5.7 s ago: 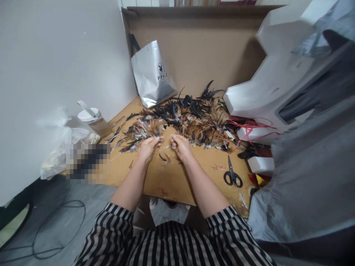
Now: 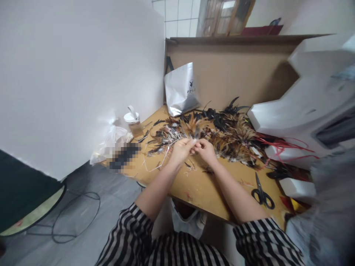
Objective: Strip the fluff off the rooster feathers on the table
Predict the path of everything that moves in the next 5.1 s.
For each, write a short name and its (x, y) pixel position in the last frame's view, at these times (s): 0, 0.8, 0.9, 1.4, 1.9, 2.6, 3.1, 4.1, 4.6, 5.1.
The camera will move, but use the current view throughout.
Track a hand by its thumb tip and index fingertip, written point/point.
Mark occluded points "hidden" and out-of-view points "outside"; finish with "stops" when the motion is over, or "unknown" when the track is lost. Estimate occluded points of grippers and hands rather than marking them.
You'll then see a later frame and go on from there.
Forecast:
black-handled scissors: (261, 193) (261, 193) (261, 193) (261, 193) (262, 190) (252, 181) (210, 168) (205, 162) stops
bunch of brown rooster feathers: (192, 130) (192, 139) (191, 139) (187, 136) (188, 136) (188, 135) (187, 135) (187, 135) (192, 136) (197, 138)

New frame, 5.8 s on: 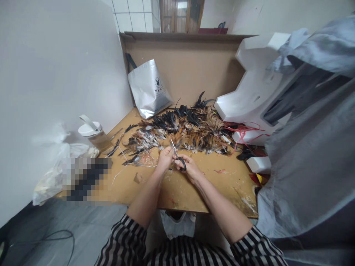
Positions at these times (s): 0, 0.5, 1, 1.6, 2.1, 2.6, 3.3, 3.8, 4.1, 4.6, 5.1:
black-handled scissors: (178, 158) (219, 165) (229, 173) (234, 170) (231, 172) stops
bunch of brown rooster feathers: (174, 141) (165, 139) (164, 139) (164, 140) (172, 144) (154, 147) (160, 141) (171, 143) stops
left hand: (177, 149)/(176, 151) (169, 145)/(169, 147) (169, 146)/(169, 147) (169, 146)/(169, 147) (176, 152)/(174, 154) (156, 154)/(156, 157) (165, 148)/(166, 150) (175, 150)/(177, 151) (177, 154)/(179, 154) (176, 154)/(177, 155) (176, 154)/(176, 155)
right hand: (175, 162)/(175, 158) (218, 169)/(217, 165) (235, 180)/(228, 169) (242, 177)/(236, 171) (192, 158)/(190, 155) (178, 149)/(178, 151) (184, 147)/(185, 148) (183, 148)/(184, 150) (181, 149)/(182, 152) (179, 152)/(179, 153) (179, 153)/(179, 153)

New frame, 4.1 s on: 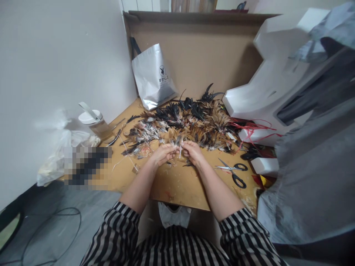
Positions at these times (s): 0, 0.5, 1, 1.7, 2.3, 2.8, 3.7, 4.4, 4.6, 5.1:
right hand: (181, 144)/(183, 146) (178, 146)/(179, 148) (178, 148)/(179, 148) (178, 148)/(179, 149) (179, 148)/(178, 147) (178, 148)/(179, 148) (178, 146)/(179, 147) (179, 146)/(179, 147) (177, 147)/(179, 148) (173, 149)/(176, 153)

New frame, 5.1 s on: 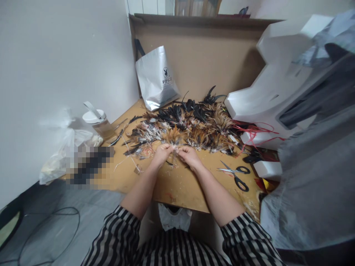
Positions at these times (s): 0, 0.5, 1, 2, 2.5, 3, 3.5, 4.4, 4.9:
right hand: (176, 150)/(179, 154) (178, 150)/(179, 154) (177, 153)/(178, 156) (185, 153)/(185, 155) (187, 141)/(186, 145) (184, 144)/(184, 146) stops

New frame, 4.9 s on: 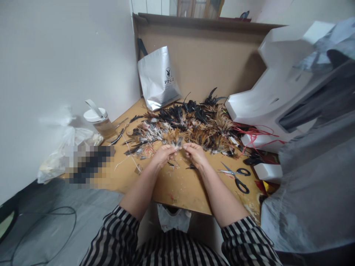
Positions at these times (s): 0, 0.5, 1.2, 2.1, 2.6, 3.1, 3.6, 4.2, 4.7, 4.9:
right hand: (184, 147)/(184, 146) (183, 146)/(182, 147) (183, 147)/(183, 148) (182, 149)/(182, 150) (180, 150)/(180, 153) (182, 152)/(181, 154) (182, 152)/(181, 156) (182, 152)/(181, 156) (183, 148)/(183, 150) (189, 145)/(189, 146)

